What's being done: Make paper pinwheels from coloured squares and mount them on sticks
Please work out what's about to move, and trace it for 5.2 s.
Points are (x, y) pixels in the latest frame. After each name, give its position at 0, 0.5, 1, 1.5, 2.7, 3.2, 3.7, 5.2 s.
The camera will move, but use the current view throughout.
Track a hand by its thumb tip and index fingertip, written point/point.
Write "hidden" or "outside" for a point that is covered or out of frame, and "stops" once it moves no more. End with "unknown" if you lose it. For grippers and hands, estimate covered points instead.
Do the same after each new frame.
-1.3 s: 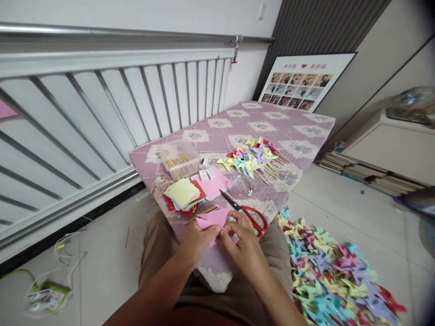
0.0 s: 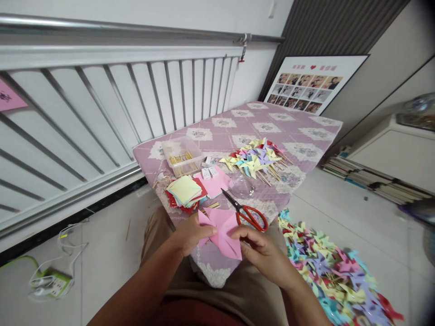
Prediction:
pink paper pinwheel: (220, 231) (221, 229) (222, 227) (222, 225) (225, 227) (225, 228) (226, 228) (225, 218)
right hand: (237, 240)/(230, 239) (228, 234)/(231, 245) (227, 229)/(228, 238) (228, 228)/(229, 233) (227, 228)/(237, 199) (227, 228)/(238, 201) (227, 228)/(238, 201) (230, 219)/(246, 207)

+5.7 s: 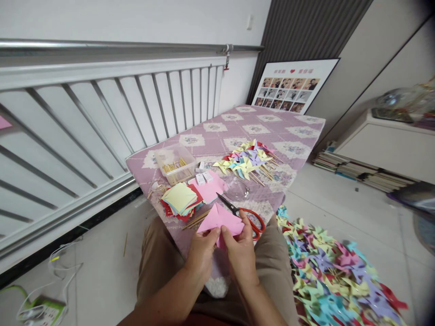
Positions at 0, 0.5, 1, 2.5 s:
pink paper pinwheel: (220, 223) (216, 221) hidden (217, 235)
right hand: (224, 224)/(239, 210) (226, 225)/(236, 210) (238, 232)/(235, 227) (221, 238)/(223, 247)

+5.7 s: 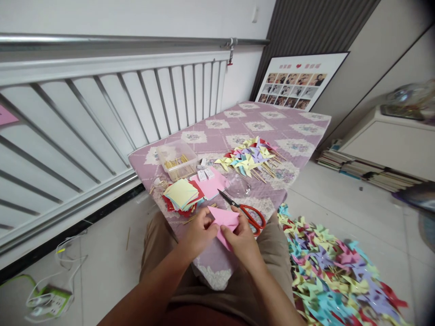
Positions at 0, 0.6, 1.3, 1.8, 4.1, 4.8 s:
pink paper pinwheel: (224, 224) (224, 220) (223, 220) (214, 224) (215, 222) (220, 210)
right hand: (222, 224)/(230, 206) (225, 220)/(237, 207) (224, 223)/(235, 210) (240, 225)/(238, 214) (221, 221)/(222, 210) (224, 210)/(227, 191)

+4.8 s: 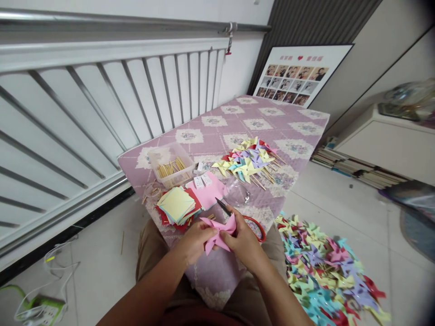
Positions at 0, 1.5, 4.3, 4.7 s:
pink paper pinwheel: (218, 232) (197, 238) (212, 220) (209, 219)
left hand: (221, 231)/(222, 231) (197, 234)/(198, 230) (208, 221)/(213, 214) (206, 221)/(211, 217)
right hand: (223, 232)/(226, 207) (215, 233)/(212, 236) (233, 186)/(235, 184) (230, 228)/(229, 233)

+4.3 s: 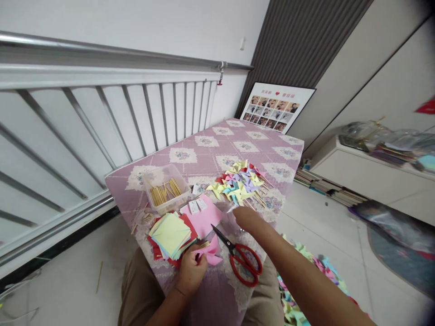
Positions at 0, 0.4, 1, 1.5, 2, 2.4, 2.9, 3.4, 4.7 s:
pink paper pinwheel: (208, 253) (205, 252) (204, 252) (202, 249) (214, 258) (221, 262) (225, 261) (226, 262) (226, 269)
left hand: (204, 255)/(209, 245) (202, 254)/(206, 248) (202, 254)/(205, 252) (202, 250)/(202, 254) (216, 257)/(215, 255) (220, 262)/(221, 259) (223, 266)/(228, 267) (224, 269)/(229, 269) (225, 275)/(230, 272)
right hand: (228, 214)/(229, 211) (226, 262)/(226, 267) (225, 267)/(222, 271) (229, 267)/(230, 276) (237, 272)/(240, 278) (239, 274)/(242, 285) (232, 277)/(228, 282) (231, 277)/(230, 282) (234, 279)/(238, 292)

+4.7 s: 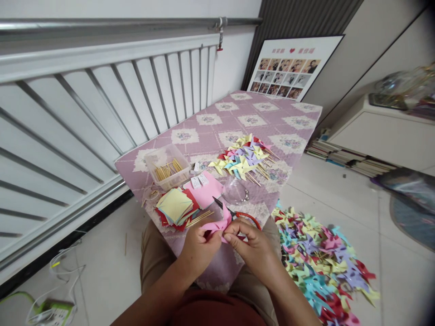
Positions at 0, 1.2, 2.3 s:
pink paper pinwheel: (220, 225) (223, 246) (214, 246)
left hand: (219, 231)/(225, 229) (209, 251)/(215, 251) unknown
right hand: (225, 231)/(229, 241) (222, 248)/(219, 246) (212, 246)/(206, 244)

